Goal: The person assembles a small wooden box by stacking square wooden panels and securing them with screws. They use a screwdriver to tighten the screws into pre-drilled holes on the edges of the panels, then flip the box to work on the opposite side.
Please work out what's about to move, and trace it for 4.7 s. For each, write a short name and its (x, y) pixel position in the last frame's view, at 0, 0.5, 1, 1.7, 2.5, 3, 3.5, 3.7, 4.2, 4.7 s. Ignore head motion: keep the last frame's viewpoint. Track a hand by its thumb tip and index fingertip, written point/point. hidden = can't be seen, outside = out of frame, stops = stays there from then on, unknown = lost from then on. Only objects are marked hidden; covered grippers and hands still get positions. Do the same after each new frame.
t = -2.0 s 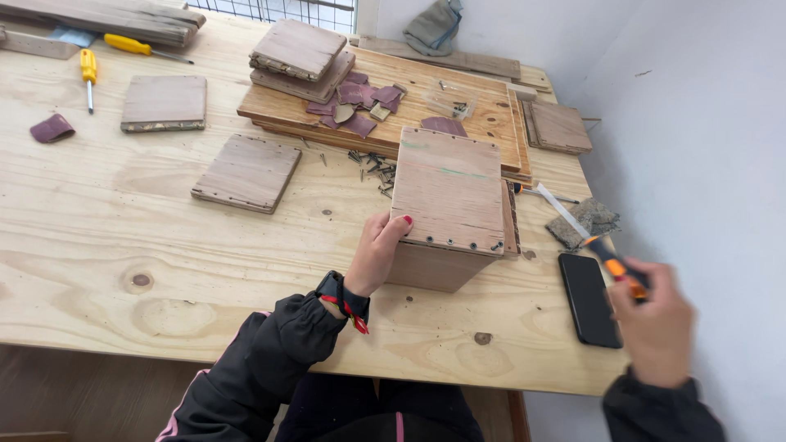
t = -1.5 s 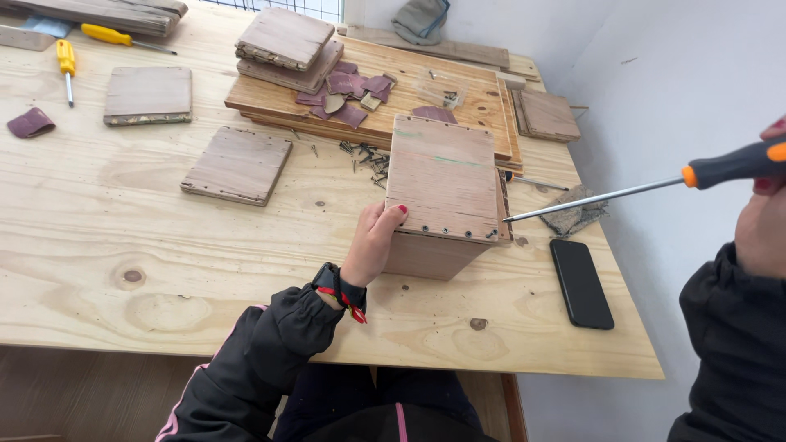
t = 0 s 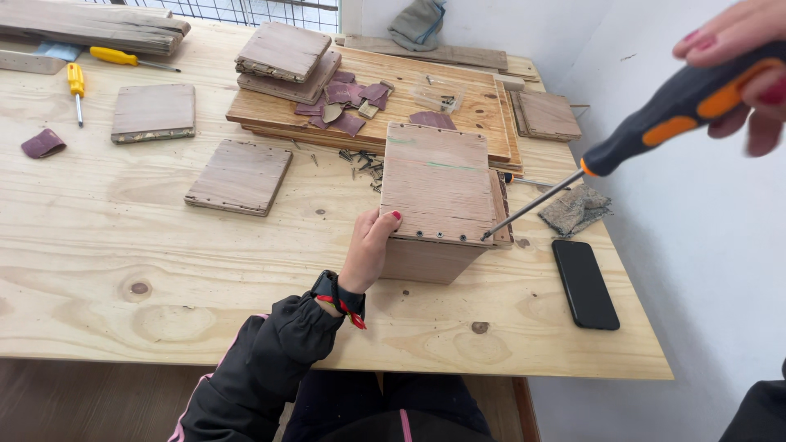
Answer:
black and orange screwdriver: (614, 150) (609, 142) (606, 139) (607, 159) (592, 150) (590, 157) (591, 152) (592, 150) (597, 164) (595, 179)
left hand: (398, 216)/(399, 230) (396, 215)/(384, 231) (396, 218)/(380, 232) (394, 216)/(379, 233) (393, 216)/(378, 233) (394, 215)/(377, 234) (394, 220)/(379, 238) stops
right hand: (721, 46)/(704, 40) (709, 72)/(683, 68) (719, 64)/(681, 35) (684, 93)/(689, 74) (693, 97)/(640, 55) (681, 112)/(649, 54) unknown

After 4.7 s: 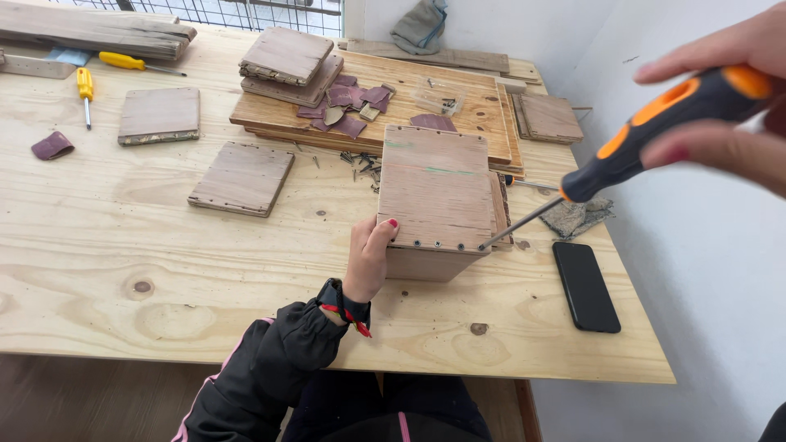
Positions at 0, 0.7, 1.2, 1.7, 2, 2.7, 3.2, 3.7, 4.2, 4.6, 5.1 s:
black and orange screwdriver: (589, 178) (677, 176) (545, 277) (525, 275) (523, 274) (507, 276) stops
L-shaped wooden panel assembly: (434, 205) (433, 199) (435, 202) (396, 271) (399, 283) (370, 273) (377, 276) (372, 277) (346, 281) (343, 275) (360, 264)
square wooden panel with drilled holes: (496, 203) (496, 203) (496, 203) (496, 203) (496, 203) (496, 203) (496, 203) (447, 188) (449, 185) (446, 176) (488, 126)
left hand: (391, 222)/(377, 239) (392, 216)/(373, 231) (388, 223)/(360, 231) (391, 285)/(361, 275) (382, 307)/(358, 289) (389, 301)/(373, 285) (373, 311)/(365, 292) (359, 307)/(354, 288) (276, 273)/(291, 291) (255, 213)/(295, 243) (289, 194)/(323, 225)
right hand: (652, 162)/(657, 75) (772, 186)/(770, 174) (540, 308)/(558, 307) (519, 323)/(530, 301) (506, 320)/(518, 291) (457, 294)/(458, 267) (451, 284)/(445, 264) (469, 239)/(459, 199) (464, 228)/(460, 203) (466, 215)/(461, 193) (530, 160)/(539, 134)

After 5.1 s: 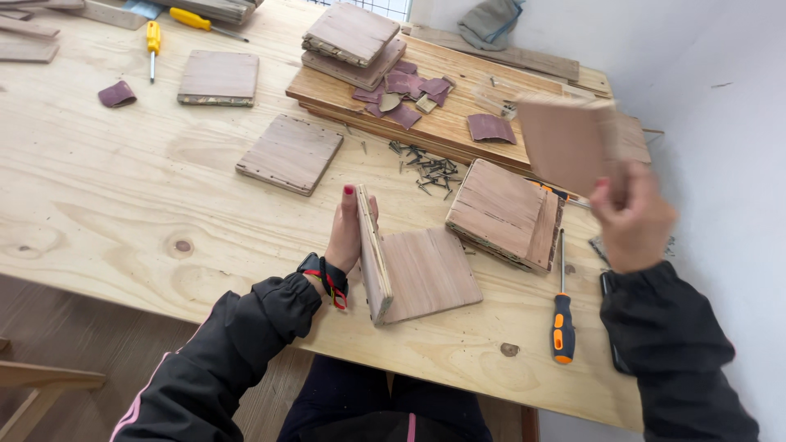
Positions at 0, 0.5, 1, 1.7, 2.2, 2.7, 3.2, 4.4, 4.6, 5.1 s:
L-shaped wooden panel assembly: (403, 268) (404, 275) (410, 288) (413, 285) (419, 278) (419, 282) (433, 247) (399, 203) (374, 197) (395, 204)
square wooden panel with drilled holes: (567, 145) (522, 209) (509, 259) (581, 189) (518, 194) (522, 206) stops
left hand: (344, 184)/(370, 221) (355, 180)/(374, 219) (371, 186)/(382, 227) (367, 185)/(384, 230) (371, 187)/(391, 235) (376, 183)/(390, 229) (419, 142)/(407, 180) (356, 207)/(368, 204) (329, 206)/(341, 203) (360, 211)/(361, 220)
right hand: (604, 187)/(620, 161) (574, 247)/(568, 236) (553, 279)/(548, 258) (593, 222)/(601, 197) (523, 233)/(510, 215) (518, 275)/(494, 240) (436, 321)/(433, 302) (524, 265)/(515, 253) (482, 203)/(479, 200) (425, 179)/(437, 181)

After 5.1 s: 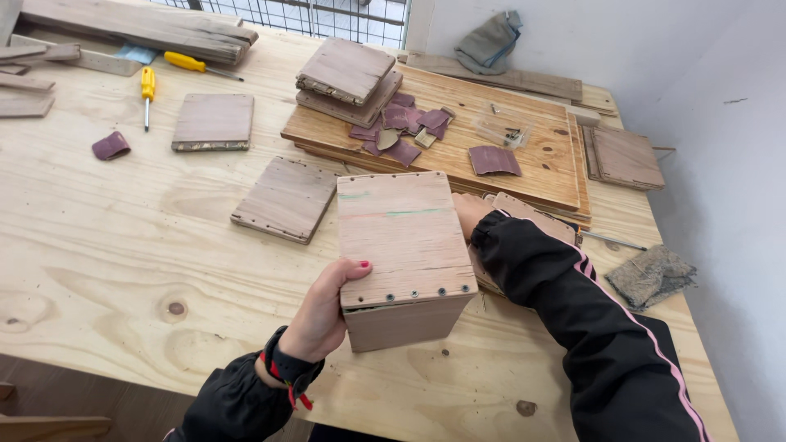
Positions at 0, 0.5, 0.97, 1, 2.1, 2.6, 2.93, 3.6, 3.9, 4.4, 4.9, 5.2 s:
L-shaped wooden panel assembly: (402, 255) (449, 293) (474, 316) (474, 316) (446, 250) (442, 240) (445, 240) (436, 233) (435, 234) (445, 234) (444, 233) (451, 248)
small dark screw: hidden hidden (484, 421) (484, 421) (454, 324) (451, 321) (457, 323) (448, 309) (449, 311) (452, 325) (456, 317) (450, 308)
left hand: (364, 265)/(366, 274) (452, 356)/(439, 382) (473, 384)/(446, 404) (473, 383)/(445, 404) (449, 292)/(456, 291) (461, 312)/(462, 298) (463, 315)/(466, 300) (455, 304)/(447, 306) (457, 303)/(438, 311) (457, 309)/(447, 306) (451, 307)/(454, 300) (457, 321)/(443, 320)
right hand: (432, 215)/(444, 214) (565, 336)/(554, 326) (498, 434)/(495, 427) (498, 433)/(495, 426) (466, 323)/(465, 334) (463, 321)/(461, 333) (465, 326)/(466, 332) (450, 305)/(449, 302) (450, 307)/(451, 304) (455, 322)/(455, 326) (469, 318)/(461, 329) (513, 344)/(495, 327)

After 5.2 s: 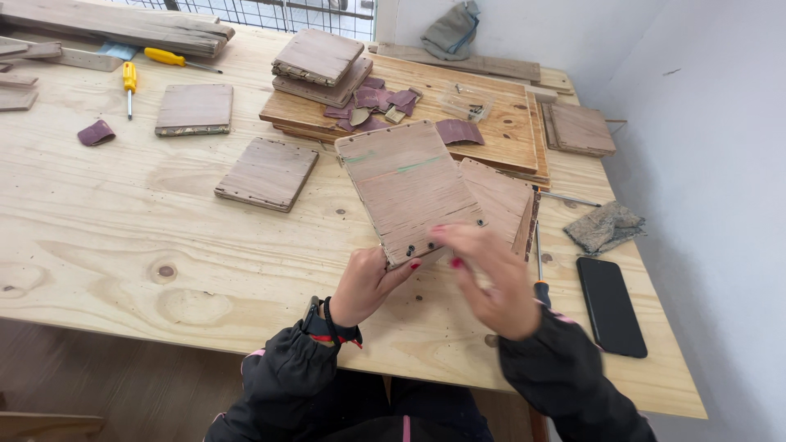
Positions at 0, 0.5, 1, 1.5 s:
black and orange screwdriver: (540, 286) (547, 292) (592, 384) (575, 380)
L-shaped wooden panel assembly: (408, 196) (414, 213) (437, 245) (432, 244)
small dark screw: (410, 250) (440, 284) (442, 313) (442, 313)
left hand: (416, 259)/(406, 263) (443, 294)/(399, 299) (417, 297)/(412, 292) (416, 295)/(418, 288)
right hand: (455, 257)/(438, 243) (546, 320)/(559, 291) (611, 413)/(611, 379) (605, 399)/(600, 375)

